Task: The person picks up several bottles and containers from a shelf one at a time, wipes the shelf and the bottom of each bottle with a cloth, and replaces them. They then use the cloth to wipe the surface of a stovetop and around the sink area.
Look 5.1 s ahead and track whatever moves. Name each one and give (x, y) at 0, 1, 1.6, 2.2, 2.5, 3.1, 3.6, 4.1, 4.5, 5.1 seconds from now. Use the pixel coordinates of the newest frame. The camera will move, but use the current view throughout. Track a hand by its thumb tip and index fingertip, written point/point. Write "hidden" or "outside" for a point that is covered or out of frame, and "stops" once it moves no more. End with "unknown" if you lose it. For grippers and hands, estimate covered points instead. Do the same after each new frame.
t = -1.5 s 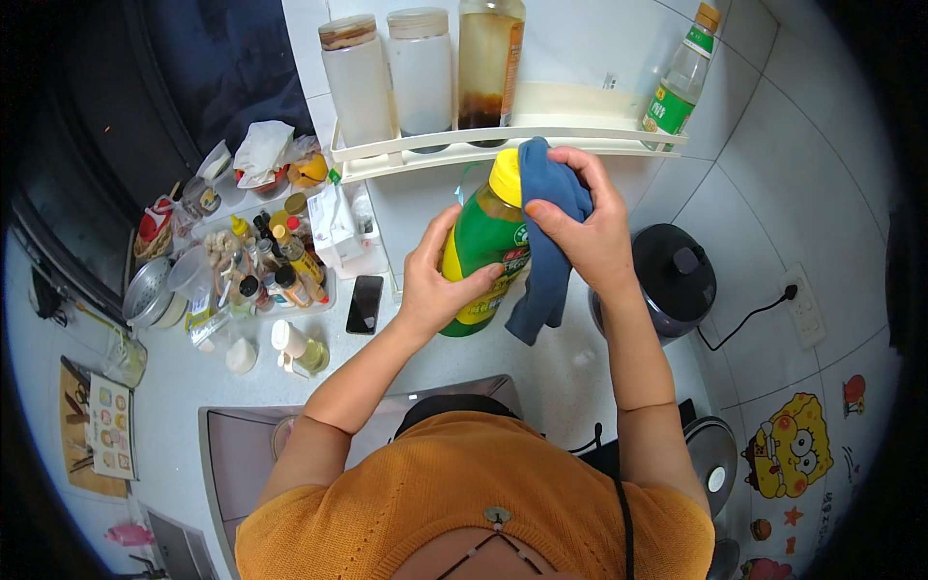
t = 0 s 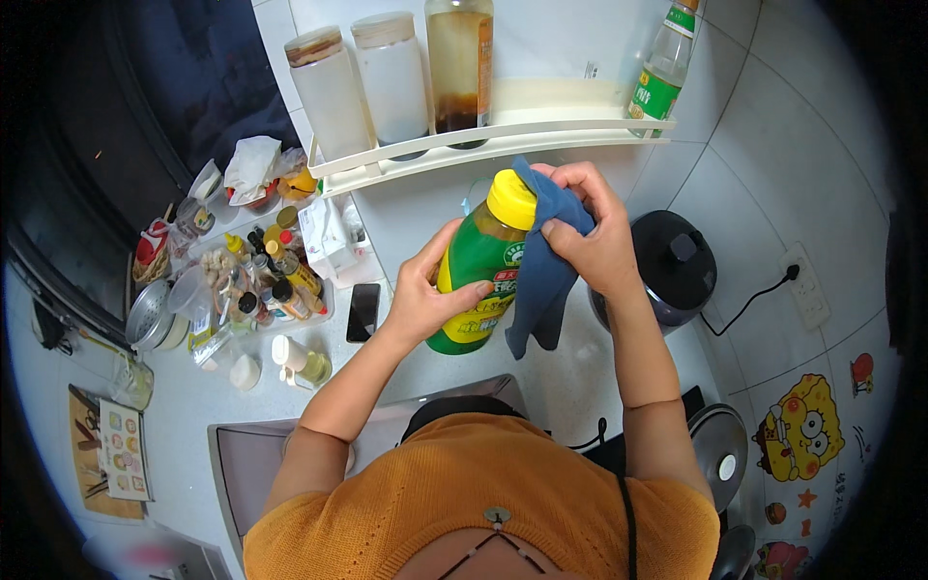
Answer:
green squeeze bottle with yellow cap: (481, 265) (486, 272) (478, 262) (482, 253) (481, 256) (483, 259) (487, 274) (482, 282) (476, 254) (489, 241)
blue cloth: (547, 258) (558, 264) (541, 267) (538, 264) (538, 268) (541, 272) (559, 282) (543, 292) (515, 298) (516, 325)
left hand: (490, 287)/(474, 221) (490, 292)/(484, 226) (481, 292)/(462, 221) (491, 281)/(468, 215) (485, 289)/(468, 219) (488, 285)/(466, 222) (486, 306)/(472, 231) (461, 274)/(483, 229) (455, 245)/(460, 201) (470, 238)/(457, 184)
right hand: (545, 224)/(551, 187) (554, 247)/(558, 206) (535, 228)/(548, 204) (532, 227)/(552, 205) (532, 230)/(553, 213) (531, 237)/(553, 214) (537, 263)/(525, 185) (526, 238)/(517, 191) (503, 268)/(525, 210) (501, 300)/(513, 247)

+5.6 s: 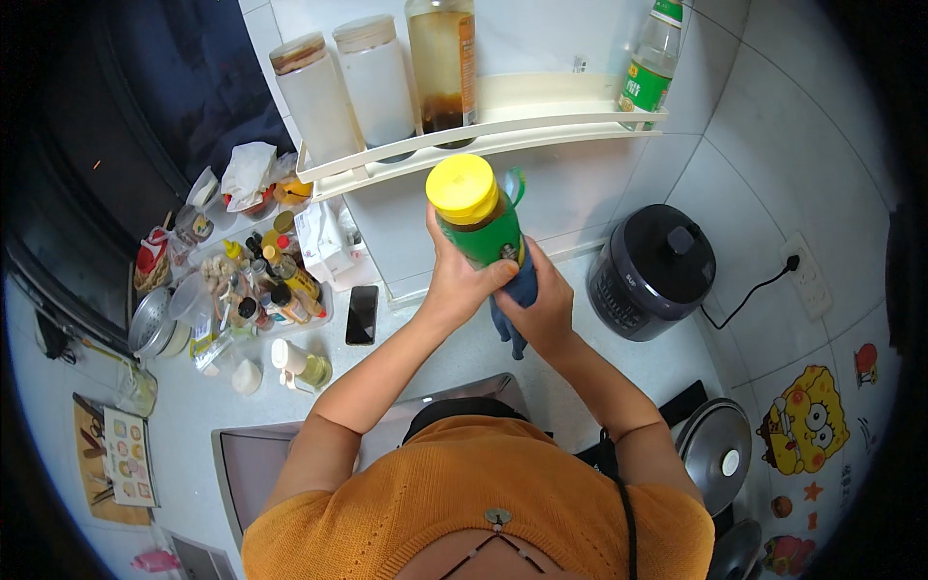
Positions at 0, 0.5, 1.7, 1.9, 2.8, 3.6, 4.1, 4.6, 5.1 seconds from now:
green squeeze bottle with yellow cap: (483, 232) (465, 232) (479, 242) (469, 240) (469, 233) (506, 218) (556, 75) (558, 1) (536, 27)
blue cloth: (513, 302) (500, 304) (506, 297) (495, 322) (503, 345) (529, 336) (581, 286) (590, 289) (586, 292)
left hand: (519, 264)/(454, 191) (472, 261)/(461, 200) (488, 259)/(470, 198) (456, 236)/(444, 185) (458, 223)/(440, 177) (518, 249)/(478, 157) (581, 79)/(543, 6) outside (564, 1)/outside
right hand: (498, 286)/(529, 235) (496, 280)/(513, 218) (507, 258)/(527, 204) (494, 294)/(513, 247) (493, 317)/(493, 289) (543, 287)/(516, 284) (598, 248)/(592, 238) (610, 248)/(605, 237) (606, 253)/(602, 243)

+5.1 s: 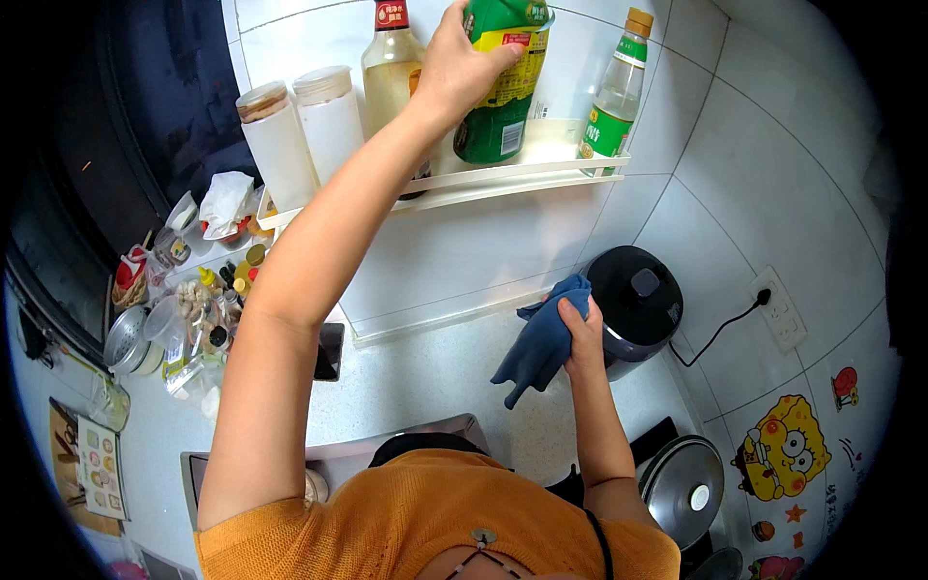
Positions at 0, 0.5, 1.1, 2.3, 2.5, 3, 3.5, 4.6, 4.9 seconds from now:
blue cloth: (542, 339) (563, 331) (577, 324) (616, 324) (617, 322) (623, 299) (573, 167) (566, 190) (603, 178)
clear bottle with green label and gold cap: (616, 99) (616, 99) (616, 99) (623, 93) (630, 79) (500, 120) (429, 142) (419, 135) (421, 136)
left hand: (524, 48)/(489, 10) (519, 70)/(482, 33) (537, 69)/(536, 12) (632, 132)/(605, 99) (646, 117)/(614, 80) (533, 181)/(501, 123) (462, 214)/(438, 158) stops
right hand: (562, 301)/(560, 290) (584, 291)/(583, 278) (602, 288)/(609, 264) (647, 291)/(664, 271) (646, 289)/(664, 271) (645, 249)/(672, 229) (573, 136)/(568, 101) (548, 154)/(541, 155) (592, 130)/(594, 129)

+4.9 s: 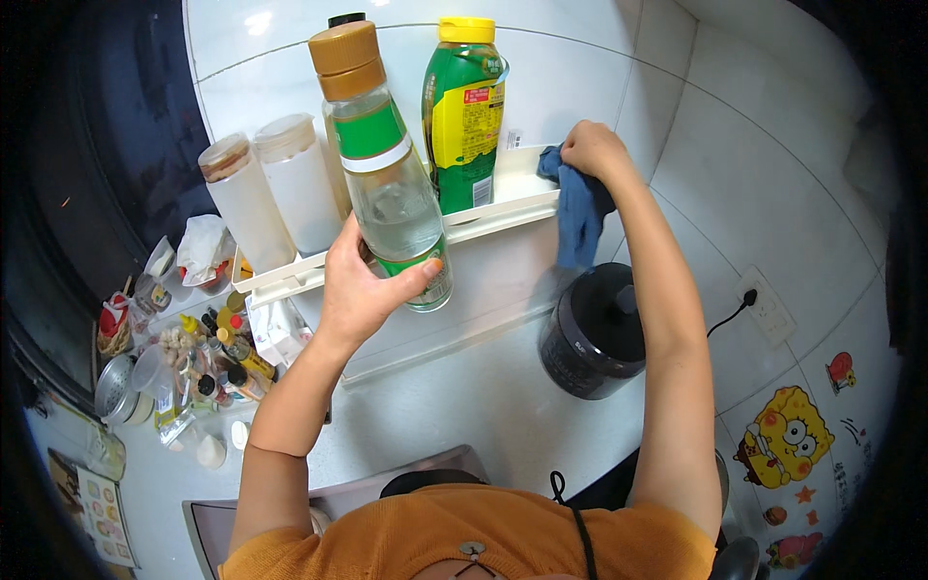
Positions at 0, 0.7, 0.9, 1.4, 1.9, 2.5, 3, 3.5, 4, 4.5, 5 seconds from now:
blue cloth: (579, 200) (598, 186) (613, 212) (475, 251) (604, 203) (544, 356) (495, 330) (523, 336) (494, 362) (508, 349) (486, 424)
clear bottle with green label and gold cap: (389, 186) (392, 188) (388, 189) (388, 202) (397, 206) (435, 331) (458, 346) (476, 356) (453, 322) (445, 304) (473, 333)
left hand: (437, 265)/(403, 206) (439, 268)/(402, 211) (437, 268)/(401, 211) (431, 263)/(399, 213) (439, 275)/(407, 219) (455, 387)/(437, 343) (475, 393)/(460, 354) (479, 409)/(467, 362) (472, 373)/(462, 324) (472, 349)/(458, 311) (493, 374)/(471, 339)
right hand: (565, 152)/(566, 150) (590, 151)/(587, 143) (615, 171)/(609, 158) (482, 244)/(493, 204) (601, 224)/(613, 196) (550, 305)/(563, 285) (499, 339)/(517, 280) (549, 329)/(548, 271) (494, 386)/(497, 343) (493, 391)/(498, 349) (498, 357)/(475, 354)

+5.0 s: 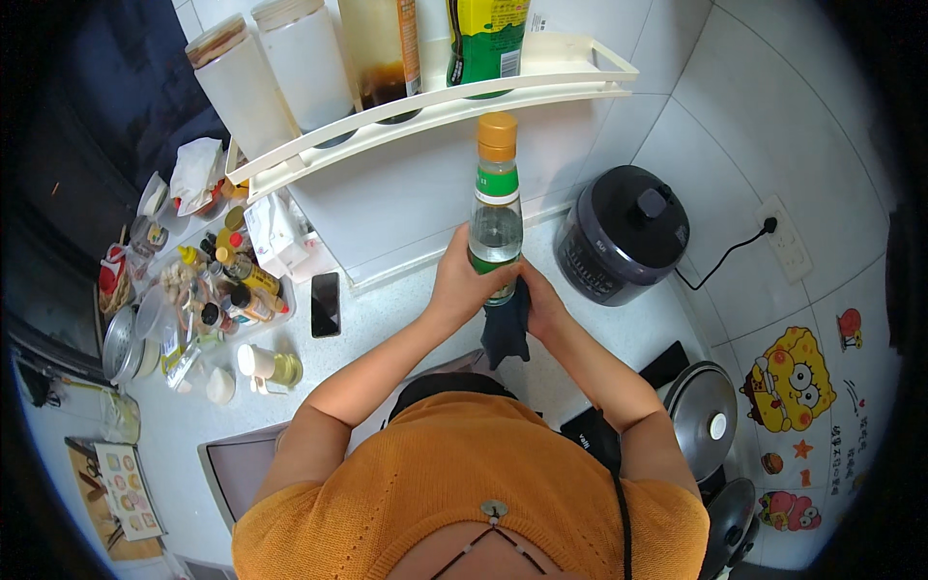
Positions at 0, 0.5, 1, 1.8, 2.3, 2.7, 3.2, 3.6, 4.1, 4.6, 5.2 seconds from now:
blue cloth: (506, 325) (501, 319) (513, 257) (480, 320) (498, 334) (513, 307) (508, 242) (494, 332) (571, 273) (598, 205) (634, 105)
clear bottle with green label and gold cap: (496, 220) (483, 221) (463, 220) (464, 214) (464, 239) (450, 228) (448, 226) (470, 239) (528, 161) (619, 56) outside
left hand: (516, 267)/(492, 229) (465, 186)/(477, 156) (455, 170)/(468, 153) (466, 168)/(455, 142) (452, 152)/(481, 146) (428, 142)/(453, 132) (432, 149)/(445, 136) (446, 152)/(468, 140) (529, 72)/(539, 57) outside outside
right hand: (518, 251)/(493, 249) (504, 251)/(476, 254) (524, 236)/(522, 214) (510, 254)/(481, 255) (486, 276)/(467, 287) (497, 262)/(488, 248) (487, 294)/(463, 275) (509, 273)/(489, 269) (567, 239)/(598, 171) (586, 133)/(623, 83) (610, 29)/(621, 14)

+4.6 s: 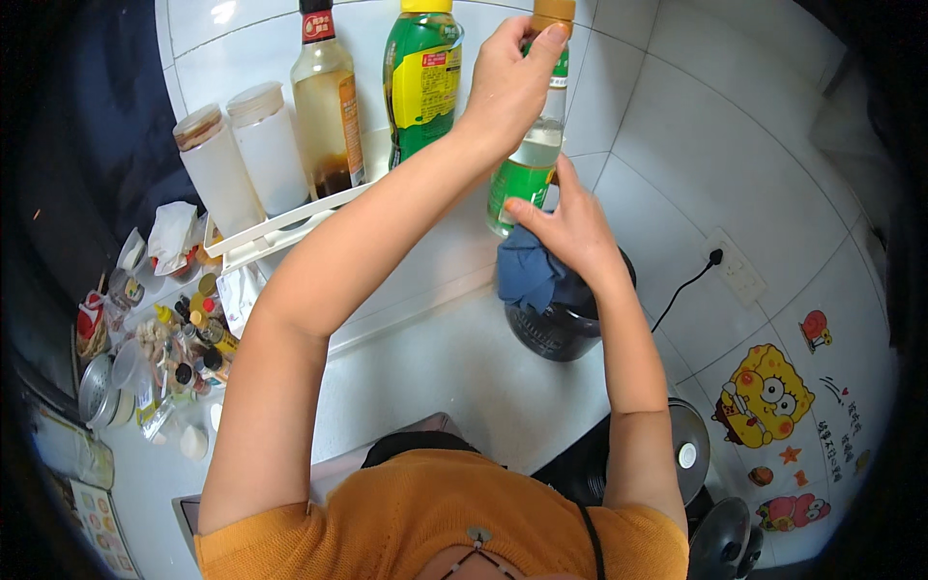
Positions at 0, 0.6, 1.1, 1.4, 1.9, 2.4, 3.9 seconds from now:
green squeeze bottle with yellow cap: (423, 80) (423, 80) (423, 80) (423, 80) (423, 80) (423, 80) (491, 71)
blue cloth: (528, 270) (560, 172) (560, 164) (549, 172) (548, 174) (554, 170) (519, 208)
clear bottle with green label and gold cap: (534, 133) (554, 63) (544, 59) (534, 71) (533, 74) (534, 72) (535, 65)
left hand: (562, 29)/(558, 38) outside (522, 59)/(530, 72) (522, 71)/(525, 84) (527, 76)/(529, 91) (525, 85)/(527, 97) (496, 93)/(509, 106)
right hand: (512, 206)/(548, 153) (533, 104)/(549, 85) (530, 101)/(542, 90) (520, 112)/(529, 103) (520, 120)/(525, 107) (537, 108)/(556, 94) (503, 137)/(515, 103)

